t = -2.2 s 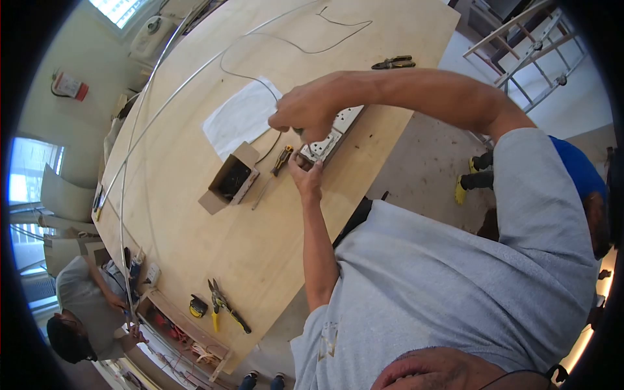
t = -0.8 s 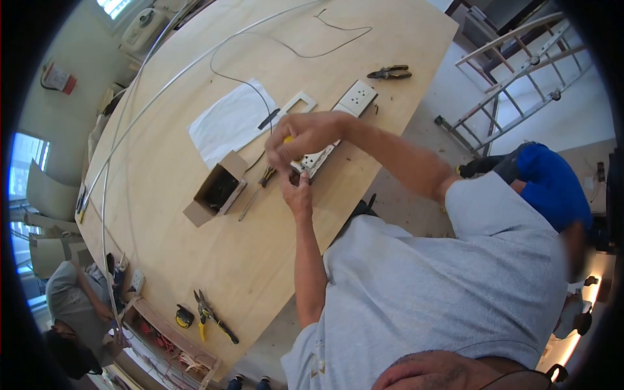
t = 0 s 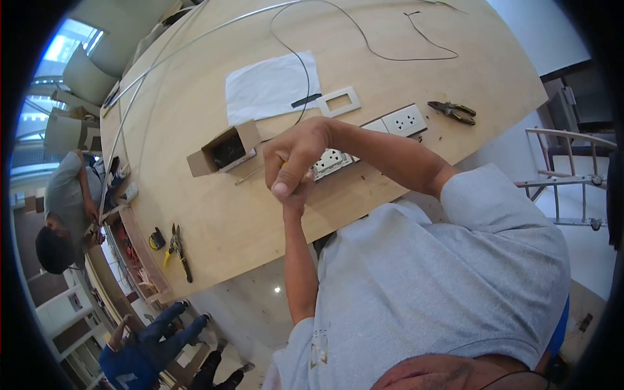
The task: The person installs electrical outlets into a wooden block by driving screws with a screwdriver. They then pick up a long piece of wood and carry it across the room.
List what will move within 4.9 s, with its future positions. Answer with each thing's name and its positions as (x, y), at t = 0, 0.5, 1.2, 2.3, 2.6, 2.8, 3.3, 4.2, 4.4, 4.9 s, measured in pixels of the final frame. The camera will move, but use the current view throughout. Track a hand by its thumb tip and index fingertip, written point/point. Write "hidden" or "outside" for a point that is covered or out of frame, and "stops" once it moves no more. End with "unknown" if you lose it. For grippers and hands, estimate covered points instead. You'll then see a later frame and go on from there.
white outlet cover frame: (338, 102) (338, 102) (337, 102) (328, 161) (329, 159) (329, 159) (328, 161) stops
left hand: (309, 172)/(299, 159) (311, 169)/(305, 159) (332, 126)/(324, 104) (323, 178)/(314, 148) (320, 176)/(312, 146) (319, 178)/(313, 146) (321, 178)/(312, 148) (323, 179)/(313, 149) (324, 180)/(313, 150) (323, 177)/(298, 154)
right hand: (270, 188)/(282, 196) (267, 119)/(258, 137) (349, 98)/(351, 86) (351, 165)/(338, 141) (347, 165)/(337, 138) (350, 163)/(336, 138) (347, 167)/(330, 143) (316, 158)/(304, 133) (301, 139)/(301, 130) (277, 139)/(276, 134)

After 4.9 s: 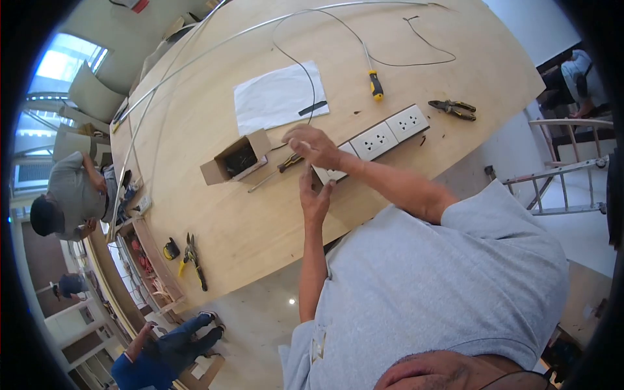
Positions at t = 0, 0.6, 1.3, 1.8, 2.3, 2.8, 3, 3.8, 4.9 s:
long wooden block with white outlets: (373, 143) (373, 143) (373, 143) (371, 146) (343, 159) (296, 222) (268, 255) (215, 345) (222, 369)
white outlet cover frame: (333, 166) (340, 163) (340, 163) (337, 166) (300, 174) (247, 188) (219, 233) (189, 349) hidden
left hand: (333, 180)/(308, 159) (330, 218)/(312, 195) (348, 174)/(331, 146) (380, 162)/(367, 122) (364, 170)/(349, 162) (294, 238)/(246, 202) (308, 319)/(261, 295) (213, 382)/(204, 376) outside
right hand: (288, 144)/(286, 140) (284, 182)/(289, 169) (350, 122)/(350, 123) (456, 135)/(450, 143) (401, 154)/(375, 147) (306, 227)/(291, 231) (267, 268)/(262, 267) (201, 353)/(218, 353) (208, 377)/(218, 378)

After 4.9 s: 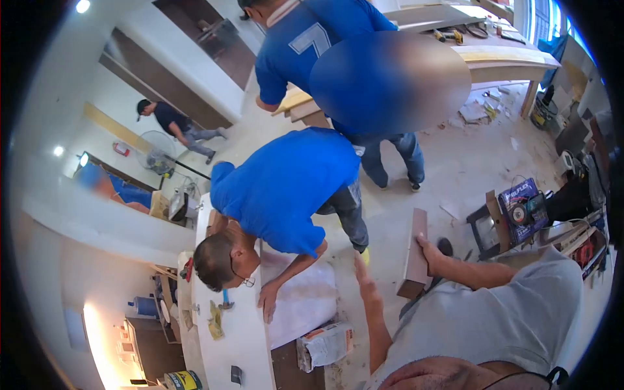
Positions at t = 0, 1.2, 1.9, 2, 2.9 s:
long wooden block with white outlets: (416, 255) (393, 175) (343, 150) (336, 147) (270, 134)
white outlet cover frame: hidden (378, 174) (321, 149) (311, 147) hidden
left hand: (390, 271)/(379, 251) (370, 208)/(366, 215) (338, 148)/(337, 158) (330, 147)/(328, 156) (268, 133)/(266, 138)
right hand: (418, 232)/(407, 244) (391, 169)/(388, 177) (345, 144)/(345, 162) (336, 142)/(341, 159) (345, 149)/(353, 155)

